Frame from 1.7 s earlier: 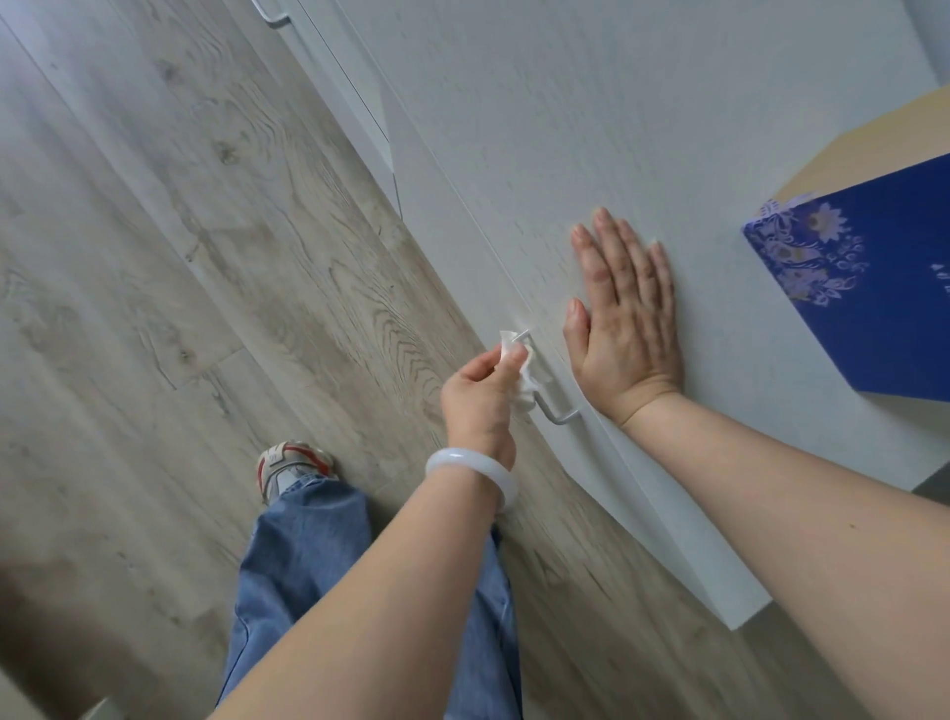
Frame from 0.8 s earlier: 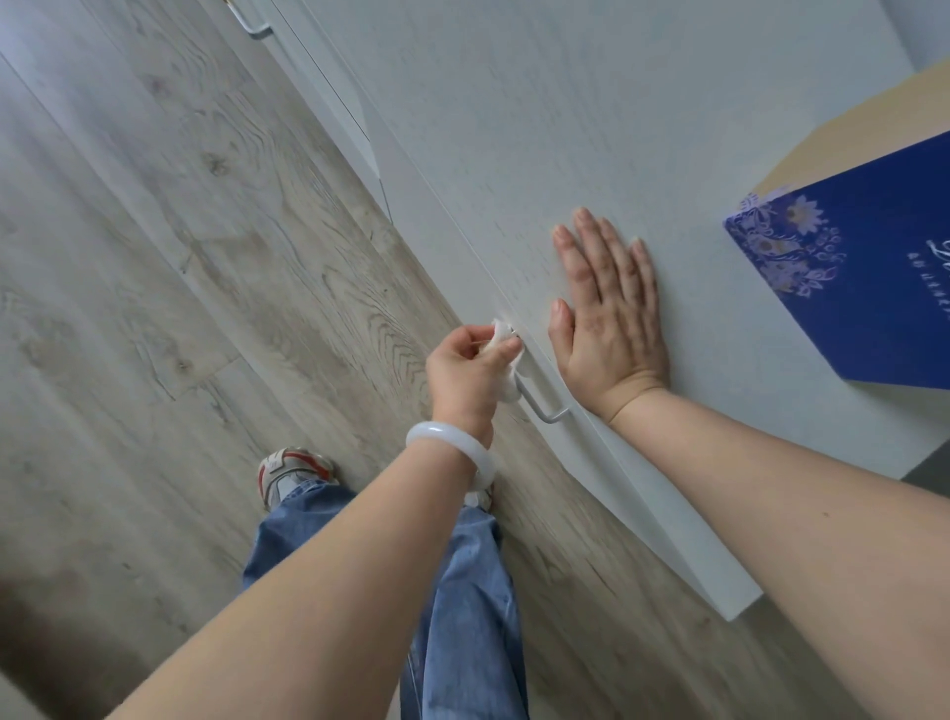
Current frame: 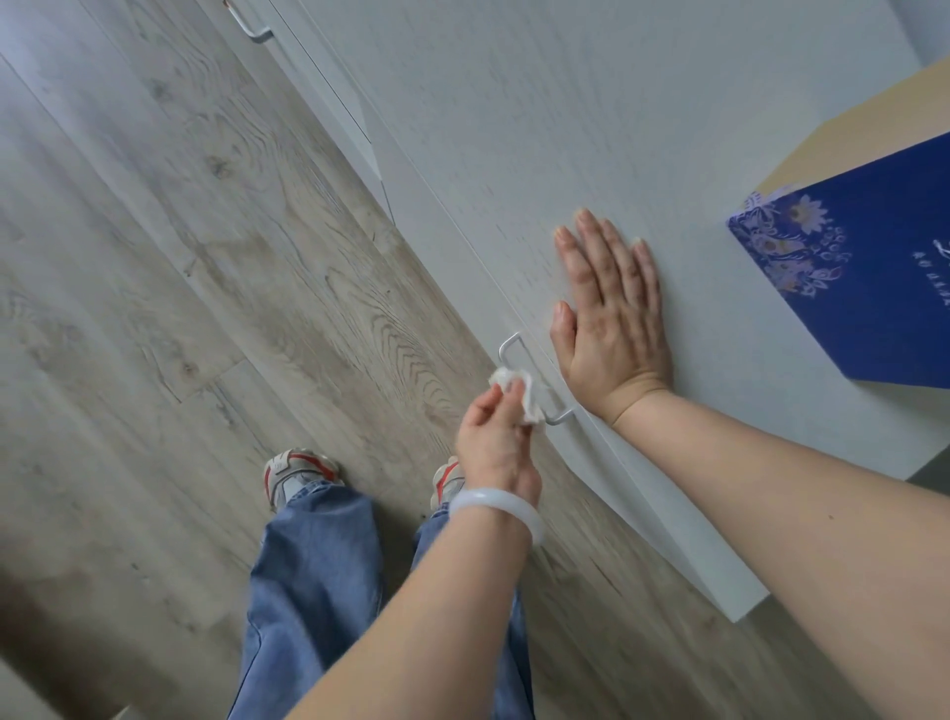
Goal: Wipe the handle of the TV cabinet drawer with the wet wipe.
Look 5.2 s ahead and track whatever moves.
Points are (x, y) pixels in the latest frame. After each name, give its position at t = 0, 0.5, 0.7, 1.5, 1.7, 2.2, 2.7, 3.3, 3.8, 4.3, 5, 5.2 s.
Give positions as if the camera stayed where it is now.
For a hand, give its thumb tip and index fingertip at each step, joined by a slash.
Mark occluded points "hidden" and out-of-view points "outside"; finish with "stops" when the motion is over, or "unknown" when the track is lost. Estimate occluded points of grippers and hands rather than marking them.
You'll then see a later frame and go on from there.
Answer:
white wet wipe: (520, 393) (558, 423) (559, 422) (553, 416) (545, 412) (540, 410) (505, 358) (501, 344) (506, 345) (504, 345) (569, 448) (573, 442)
left hand: (528, 390)/(512, 388) (559, 421)/(547, 418) (570, 422)/(550, 416) (569, 417)/(554, 406) (559, 412)/(534, 402) (553, 407)/(532, 399) (521, 354)/(498, 347) (510, 345)/(503, 348) (517, 339)/(524, 355) (508, 329)/(521, 333) (570, 438)/(564, 442) (580, 426)/(553, 424)

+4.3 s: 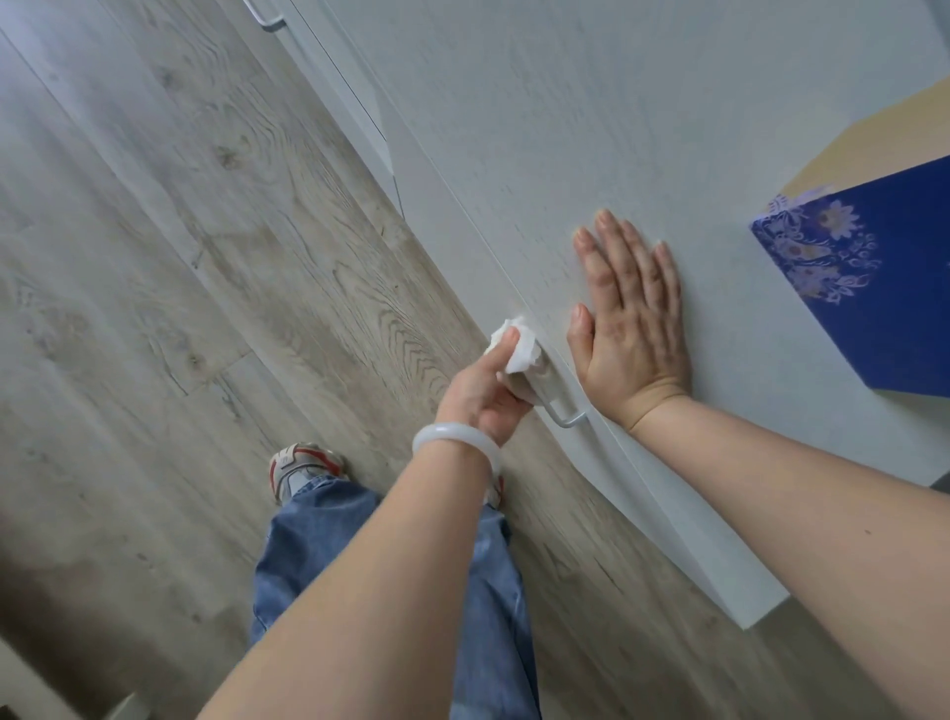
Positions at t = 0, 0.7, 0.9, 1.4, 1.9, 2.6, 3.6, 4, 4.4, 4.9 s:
white wet wipe: (517, 346) (581, 451) (585, 445) (574, 437) (529, 369) (517, 368) (505, 338) (522, 355) (523, 353) (525, 363)
left hand: (522, 330)/(534, 333) (583, 441)/(576, 445) (593, 429)/(565, 427) (582, 426)/(548, 407) (551, 393)/(518, 359) (533, 386)/(515, 369) (518, 311)/(503, 312) (531, 356)/(528, 349) (531, 351)/(531, 353) (533, 367)/(535, 372)

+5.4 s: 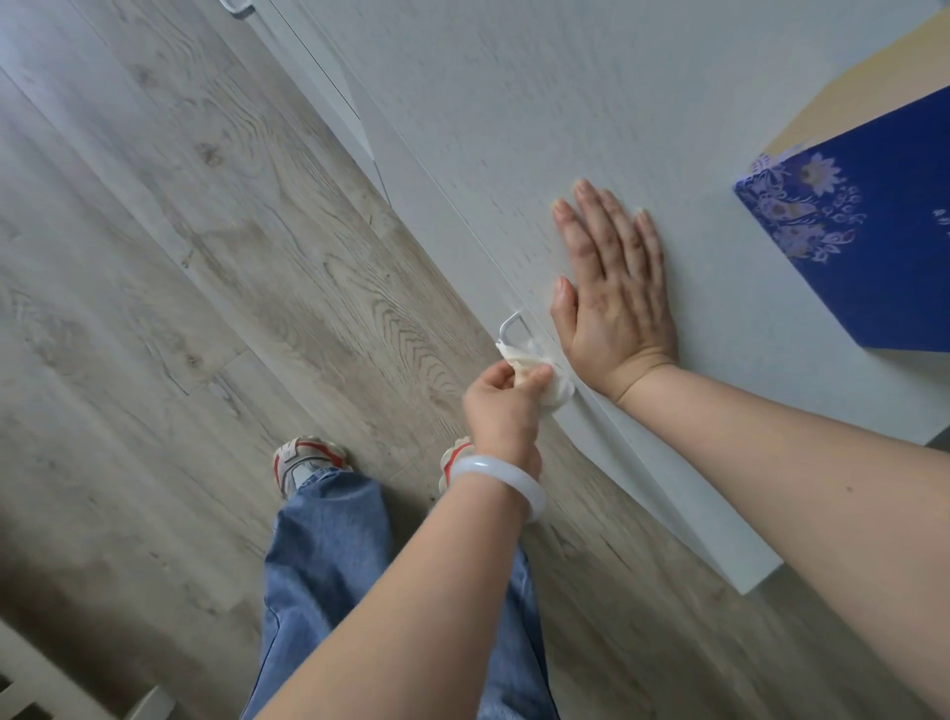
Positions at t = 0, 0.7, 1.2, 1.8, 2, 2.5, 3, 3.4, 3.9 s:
white wet wipe: (536, 374) (509, 327) (511, 340) (543, 385) (508, 332) (507, 327) (506, 322) (556, 402) (542, 384)
left hand: (553, 378)/(546, 369) (530, 337)/(498, 316) (530, 338)/(515, 335) (564, 392)/(552, 379) (523, 332)/(506, 322) (514, 324)/(507, 317) (511, 318)/(513, 325) (565, 402)/(570, 403) (549, 380)/(551, 380)

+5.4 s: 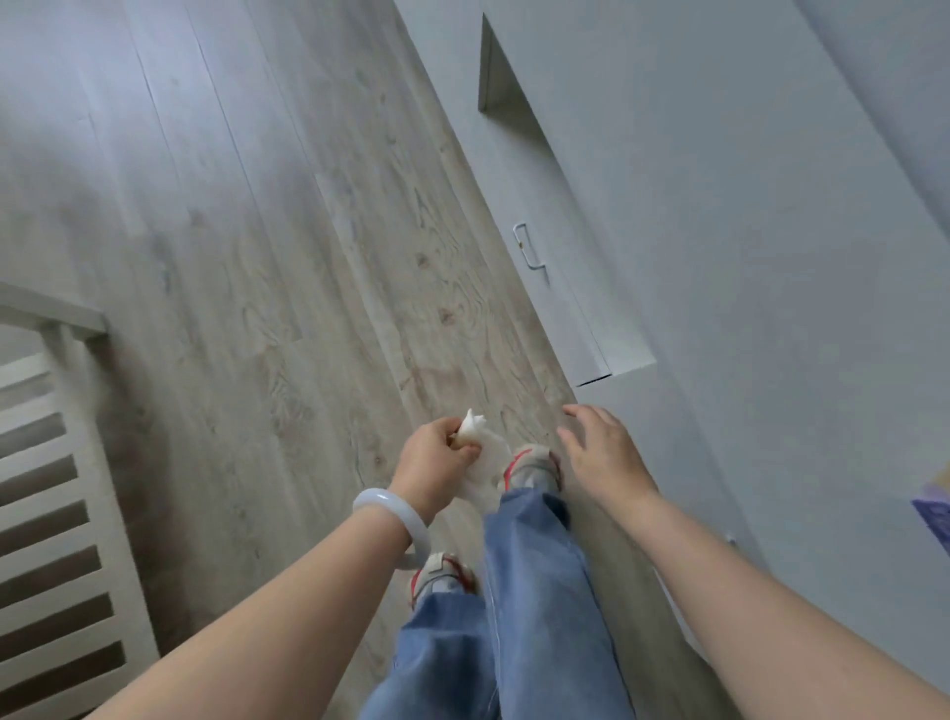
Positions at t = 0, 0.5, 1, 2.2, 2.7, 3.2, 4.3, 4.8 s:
white wet wipe: (482, 453) (509, 272) (488, 250) (518, 229) (521, 253) (520, 238) (530, 262) (514, 243)
left hand: (473, 449)/(477, 441) (494, 262)/(498, 263) (480, 245)/(483, 241) (522, 220)/(520, 224) (525, 247)/(520, 249) (521, 240)/(511, 238) (539, 249)/(522, 258) (527, 240)/(508, 241)
right hand: (562, 427)/(567, 409) (551, 263)/(553, 254) (539, 242)/(551, 229) (560, 240)/(574, 217) (560, 240)/(573, 218) (561, 240)/(574, 221) stops

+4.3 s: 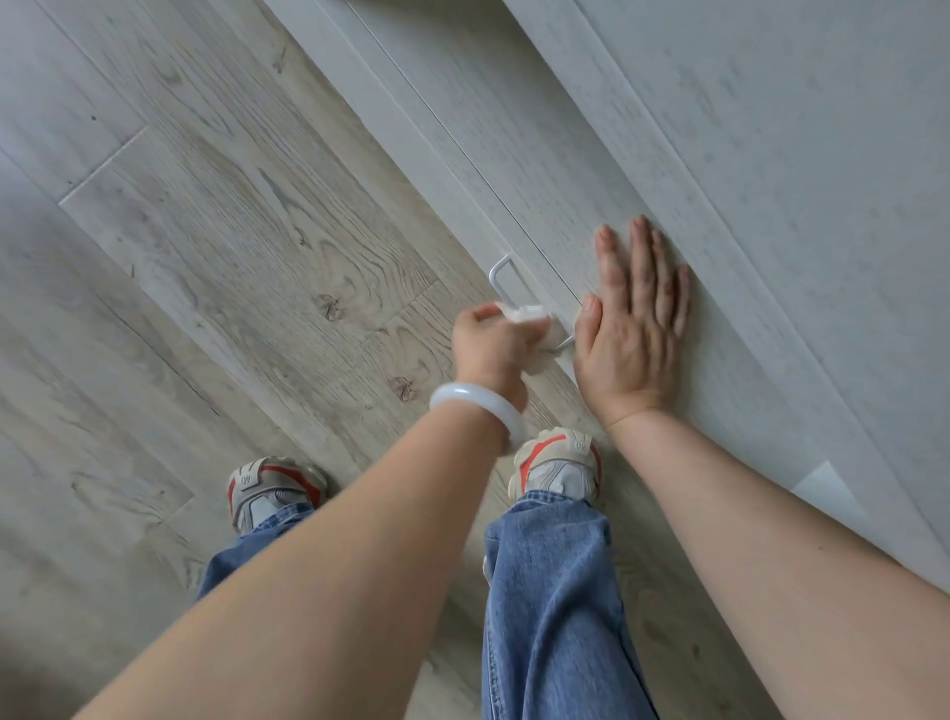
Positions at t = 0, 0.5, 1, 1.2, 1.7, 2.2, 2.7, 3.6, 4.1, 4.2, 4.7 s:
white wet wipe: (537, 330) (492, 292) (499, 277) (497, 272) (507, 315) (544, 346) (556, 353) (520, 317) (491, 287) (490, 286) (486, 250)
left hand: (556, 316)/(514, 309) (521, 289)/(476, 282) (509, 264)/(498, 267) (507, 266)/(496, 276) (524, 312)/(510, 317) (561, 348)/(558, 339) (572, 343)/(575, 343) (530, 319)/(526, 327) (505, 282)/(497, 288) (502, 271)/(474, 255) (471, 237)/(474, 236)
right hand: (604, 288)/(620, 260) (604, 287)/(622, 249) (605, 288)/(620, 262) (604, 287)/(616, 265) (603, 288)/(619, 248) (604, 288)/(622, 248) (602, 289)/(619, 245) (606, 287)/(627, 255) (607, 288)/(620, 266) (605, 289)/(615, 274) (603, 288)/(612, 280)

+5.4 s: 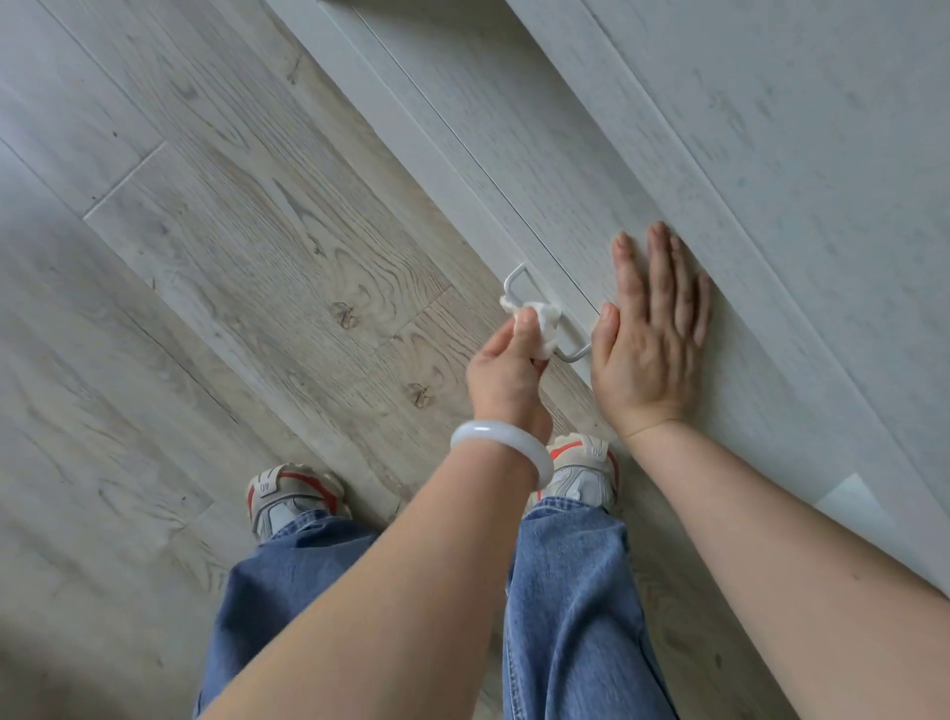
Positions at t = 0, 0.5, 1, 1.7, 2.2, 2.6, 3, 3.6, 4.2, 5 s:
white wet wipe: (534, 322) (512, 294) (515, 285) (529, 318) (548, 339) (552, 338) (548, 334) (507, 290) (518, 303) (510, 293)
left hand: (536, 317)/(539, 315) (502, 275)/(507, 295) (495, 263)/(510, 282) (534, 321)/(538, 313) (563, 348)/(561, 336) (583, 364)/(566, 332) (567, 363)/(566, 340) (490, 263)/(509, 273) (535, 311)/(519, 310) (530, 306)/(517, 296)

